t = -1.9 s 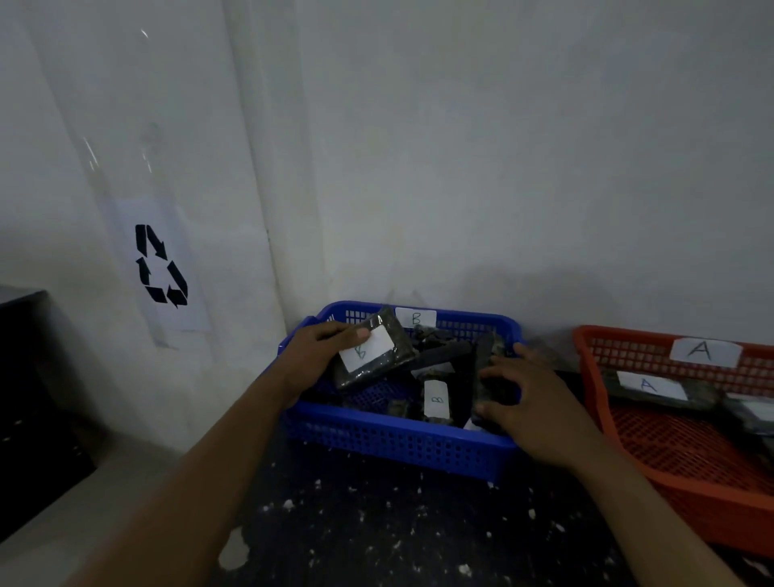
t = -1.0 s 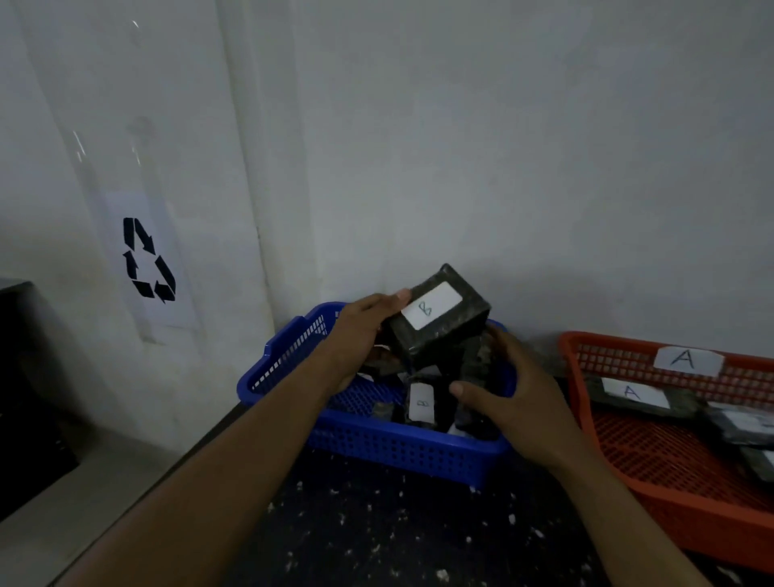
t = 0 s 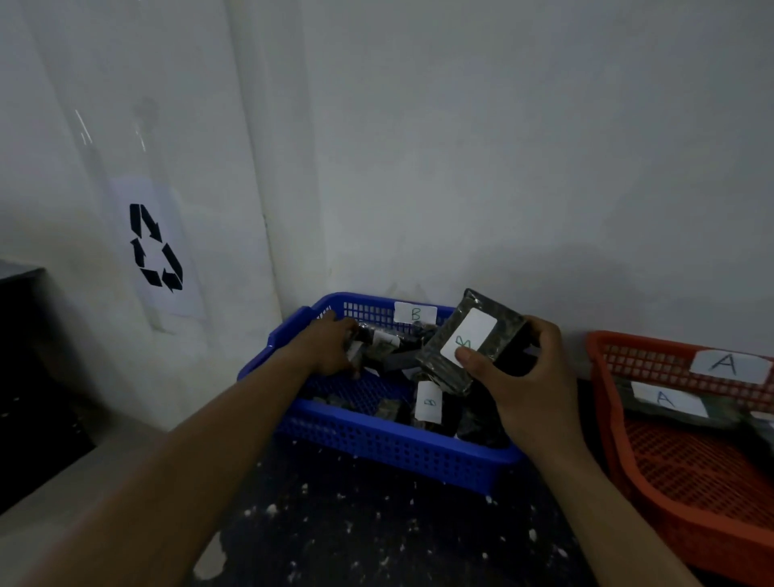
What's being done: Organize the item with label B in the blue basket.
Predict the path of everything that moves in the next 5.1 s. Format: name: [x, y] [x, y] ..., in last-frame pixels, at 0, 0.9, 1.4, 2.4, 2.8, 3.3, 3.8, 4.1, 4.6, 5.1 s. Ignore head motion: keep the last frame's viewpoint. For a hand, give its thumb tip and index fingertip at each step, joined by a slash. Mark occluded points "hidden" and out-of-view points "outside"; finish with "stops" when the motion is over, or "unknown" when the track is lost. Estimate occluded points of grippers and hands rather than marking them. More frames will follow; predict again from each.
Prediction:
large dark wrapped block labeled B: [472, 341] [471, 343] [469, 344] [468, 345] [406, 371] stops
small flat shiny packet labeled B: [353, 351] [354, 321] [371, 388] [371, 388] hidden hidden hidden hidden hidden hidden
small shiny packet labeled A: hidden hidden [349, 361] [345, 342] [393, 317] [765, 411] [728, 439] [663, 446] stops
left hand: [359, 378]/[355, 326] [345, 320]/[367, 330] [343, 363]/[350, 347] [352, 339]/[349, 316] [386, 307]/[390, 277] [651, 381]/[640, 357] [662, 449]/[650, 435] [664, 448]/[652, 437] [612, 355]/[630, 358] [349, 359]/[354, 358]
right hand: [461, 353]/[510, 320] [461, 359]/[509, 320] [460, 360]/[508, 322] [454, 362]/[500, 327] [465, 356]/[469, 341] [730, 428]/[760, 336] [728, 443]/[744, 433] [651, 435]/[680, 429] [636, 363]/[670, 386] [440, 391]/[452, 363]

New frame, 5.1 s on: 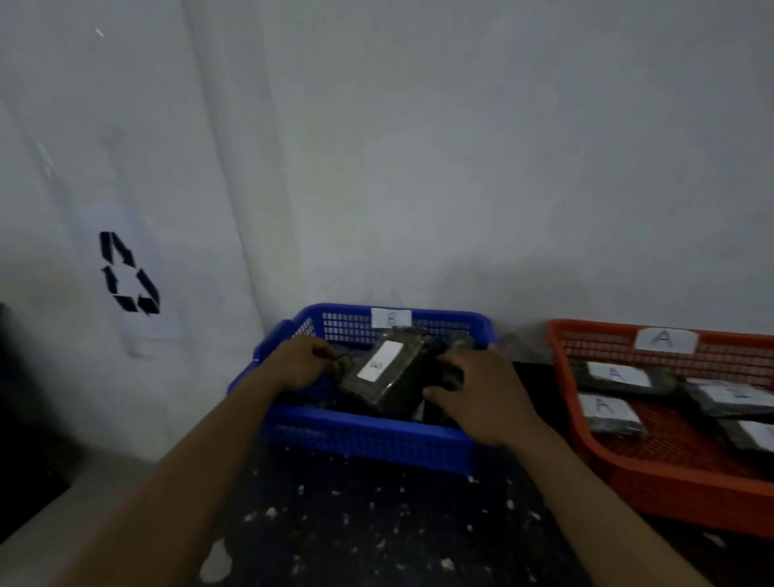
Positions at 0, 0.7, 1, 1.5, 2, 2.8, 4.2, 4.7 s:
slim flat gray packet labeled A: hidden [339, 348] [354, 348] [357, 330] [359, 285] [691, 393] [648, 450] [648, 450]
small dark packet labeled A: hidden hidden hidden hidden hidden outside outside [761, 442]
left hand: [334, 365]/[339, 363] [337, 325]/[341, 341] [342, 345]/[355, 340] [332, 333]/[345, 333] [334, 286]/[341, 287] [617, 439]/[602, 400] [604, 436]/[591, 404] [607, 437]/[592, 407]
right hand: [420, 384]/[429, 359] [426, 380]/[429, 358] [425, 378]/[427, 358] [424, 380]/[426, 362] [435, 385]/[429, 355] [701, 396]/[688, 375] outside [624, 397]/[659, 391]

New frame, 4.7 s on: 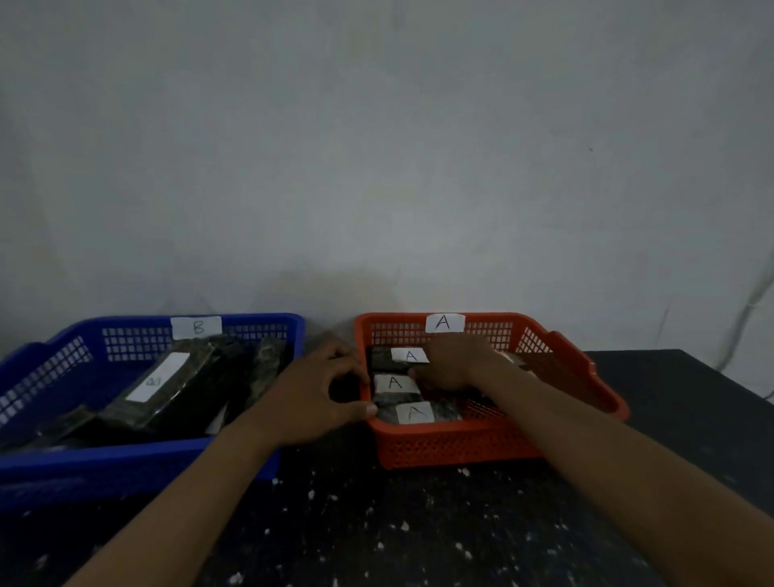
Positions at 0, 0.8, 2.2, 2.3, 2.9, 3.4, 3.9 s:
large dark wrapped block labeled B: [167, 386] [167, 386] [101, 366] [65, 329] [117, 348] [85, 337] [85, 337]
small dark packet labeled A: [481, 389] [441, 385] [431, 382] stops
slim black box labeled B: hidden hidden hidden [190, 372] [190, 372] [207, 365] [108, 360]
left hand: [379, 409]/[372, 386] [379, 408]/[374, 383] [145, 391]/[135, 347] [120, 362]/[107, 308] [109, 371]/[129, 325] [199, 386]/[197, 351] [114, 361]/[94, 334]
right hand: [408, 373]/[435, 363] [441, 383]/[431, 372] [241, 378]/[236, 372] [246, 382]/[234, 370] [248, 381]/[241, 359] stops

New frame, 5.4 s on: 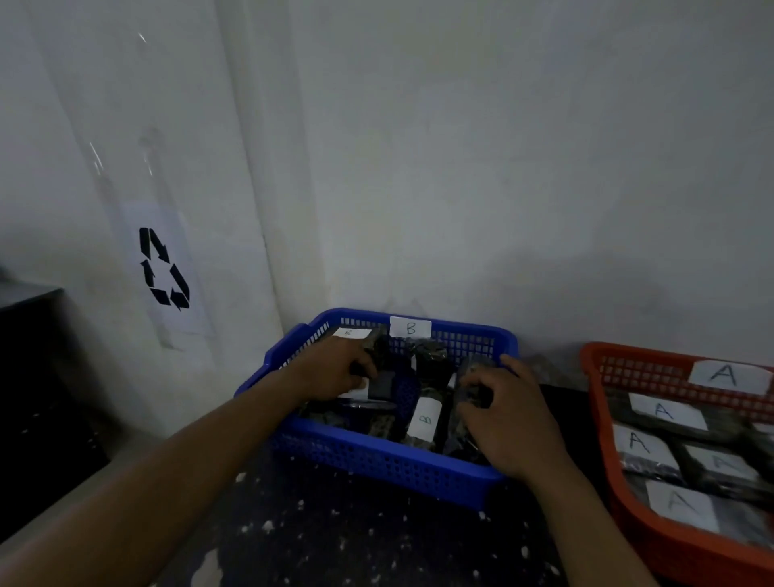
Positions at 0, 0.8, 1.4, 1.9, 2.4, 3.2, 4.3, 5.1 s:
small flat shiny packet labeled B: [369, 407] [350, 353] [326, 360] [345, 392] [367, 398] stops
small black packet labeled B: [431, 358] [431, 358] [431, 358] [431, 358] [439, 350] [402, 355] [374, 407] [374, 407]
tiny dark packet labeled B: hidden hidden hidden hidden hidden [430, 372] [429, 371] [408, 370]
left hand: [363, 381]/[374, 375] [329, 351]/[340, 344] [322, 382]/[332, 330] [334, 377]/[352, 368] [450, 352]/[434, 352] [383, 372]/[398, 343] [419, 371]/[439, 371] [407, 367]/[403, 362]
right hand: [458, 401]/[457, 380] [457, 399]/[456, 379] [458, 400]/[454, 381] [458, 400]/[456, 381] [478, 385]/[471, 352] [493, 386]/[487, 355] stops

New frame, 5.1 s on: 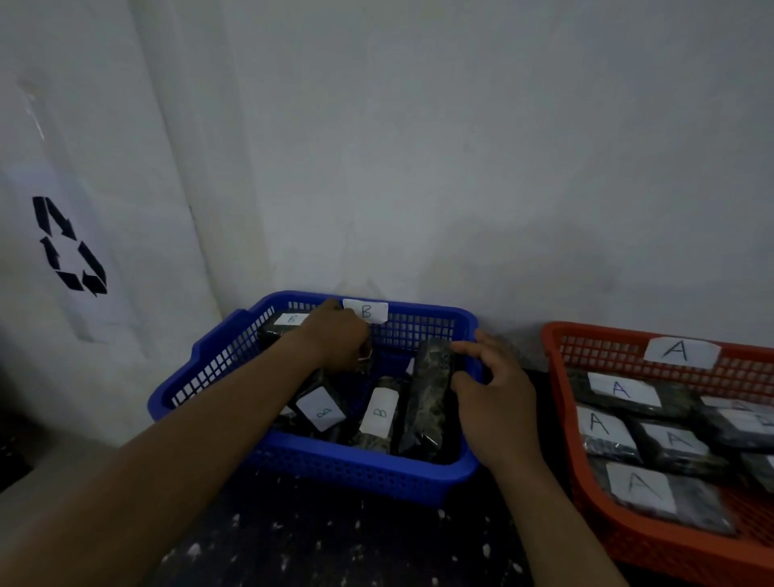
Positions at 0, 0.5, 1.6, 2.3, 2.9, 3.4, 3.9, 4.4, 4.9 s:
small black block labeled B: hidden [411, 367] [407, 342] [404, 355] [403, 355] [395, 355] [395, 345] [403, 352] hidden
long dark wrapped package labeled A: [428, 397] [428, 397] [428, 397] [428, 397] [428, 397] [428, 397] [428, 397] [428, 397] [424, 377]
left hand: [362, 354]/[358, 348] [371, 325]/[375, 327] [400, 345]/[427, 333] [395, 360]/[415, 341] [391, 352]/[398, 347] [374, 352]/[379, 337] [379, 350]/[374, 337] [404, 346]/[401, 339] [429, 367]/[423, 361]
right hand: [454, 372]/[446, 343] [455, 371]/[447, 342] [455, 370]/[447, 342] [461, 374]/[448, 341] [451, 359]/[453, 325] [458, 371]/[447, 338] [460, 370]/[448, 341] [459, 371]/[450, 339] [483, 370]/[473, 336]

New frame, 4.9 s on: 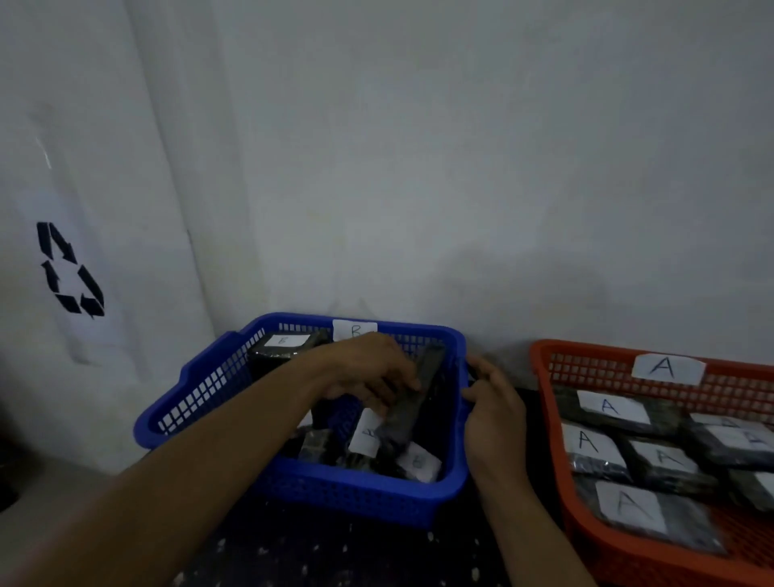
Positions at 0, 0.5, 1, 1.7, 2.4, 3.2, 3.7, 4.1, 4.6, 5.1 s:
slim flat gray packet labeled A: [647, 514] [647, 514] [647, 514] [647, 514] [647, 514] [607, 508] [608, 506] [632, 516] [603, 508] [610, 507]
long dark wrapped package labeled A: [411, 397] [382, 367] [487, 330] outside outside outside outside outside outside outside
left hand: [417, 387]/[411, 382] [392, 354]/[400, 344] [470, 325]/[488, 293] outside outside/[762, 479] [723, 534]/[719, 526] [716, 512]/[688, 509] [724, 514]/[694, 515] [707, 515]/[690, 519] [716, 524]/[686, 508]
right hand: [470, 389]/[460, 356] [470, 384]/[460, 356] [582, 384]/[589, 317] outside outside outside outside outside outside outside

